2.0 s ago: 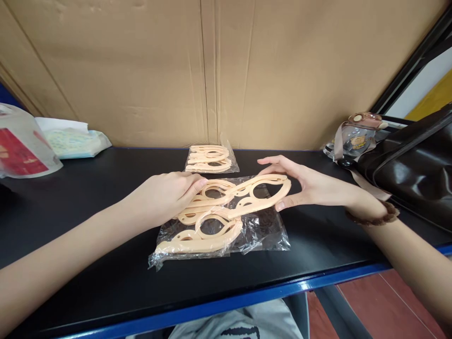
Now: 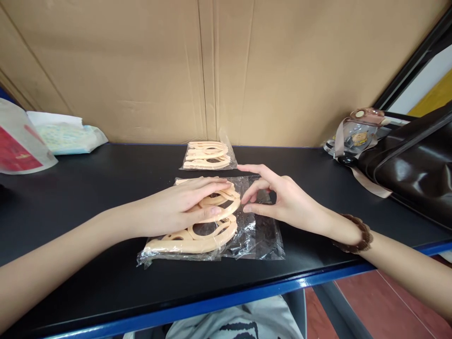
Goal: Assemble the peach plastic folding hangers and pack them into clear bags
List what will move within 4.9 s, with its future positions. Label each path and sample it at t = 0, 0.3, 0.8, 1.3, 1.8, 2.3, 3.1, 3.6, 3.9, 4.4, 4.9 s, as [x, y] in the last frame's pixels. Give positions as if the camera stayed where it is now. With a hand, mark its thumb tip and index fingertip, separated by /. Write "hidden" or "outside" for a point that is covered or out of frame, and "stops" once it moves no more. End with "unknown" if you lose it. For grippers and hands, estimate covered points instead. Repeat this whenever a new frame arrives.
peach plastic folding hanger: [206, 203] [200, 205] [191, 226] [210, 257] [211, 262] [237, 222] [240, 216] [236, 210] [233, 215] [229, 205] [226, 200]
clear bag of peach hangers: [212, 220] [208, 221] [207, 229] [210, 250] [213, 254] [232, 222] [237, 214] [234, 208] [233, 213] [233, 198] [232, 193]
left hand: [220, 210]/[231, 187] [224, 218]/[232, 188] [203, 203]/[214, 201] [204, 189]/[196, 199] [191, 176]/[187, 172] [191, 169]/[189, 171] [210, 190]/[207, 170] [209, 187]/[213, 172] [211, 184]/[218, 162] [211, 173]/[217, 167] [208, 165]/[212, 164]
right hand: [246, 211]/[235, 168] [248, 219]/[232, 172] [253, 189]/[256, 176] [253, 196]/[264, 204] [254, 198]/[263, 205] [261, 179]/[263, 183] [264, 170]/[269, 161] [265, 170]/[263, 157] [261, 179]/[259, 180] [268, 164]/[270, 174] [270, 159]/[271, 169]

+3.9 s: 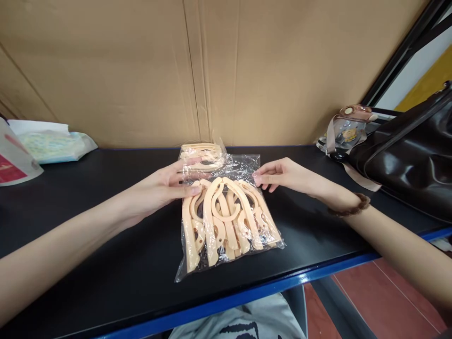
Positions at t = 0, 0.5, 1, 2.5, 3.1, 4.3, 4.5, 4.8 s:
peach plastic folding hanger: [227, 217] [223, 207] [219, 202] [202, 203] [205, 201] [233, 218] [233, 219] [236, 222]
clear bag of peach hangers: [227, 215] [225, 200] [223, 196] [211, 201] [210, 200] [234, 224] [234, 224] [237, 230]
left hand: [204, 187]/[211, 164] [203, 176]/[210, 169] [200, 168]/[204, 167] [208, 189]/[204, 157] [208, 185]/[206, 158] [195, 199]/[191, 204] unknown
right hand: [255, 179]/[253, 181] [260, 165]/[262, 174] [260, 160]/[263, 169] [253, 181]/[259, 179] [254, 172]/[255, 175] [261, 186]/[258, 191] [267, 185]/[256, 193] [268, 189]/[261, 195]

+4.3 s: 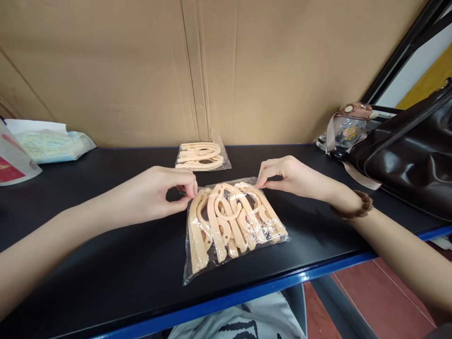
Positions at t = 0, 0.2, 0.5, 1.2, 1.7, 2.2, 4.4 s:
clear bag of peach hangers: [233, 223] [233, 224] [235, 229] [232, 231] [236, 227] [223, 174] [201, 151]
right hand: [260, 186]/[257, 191] [266, 184]/[255, 192] [267, 188]/[261, 194] [266, 182]/[266, 194] [237, 195]/[240, 194] [229, 149]/[218, 153] [336, 113]/[367, 109]

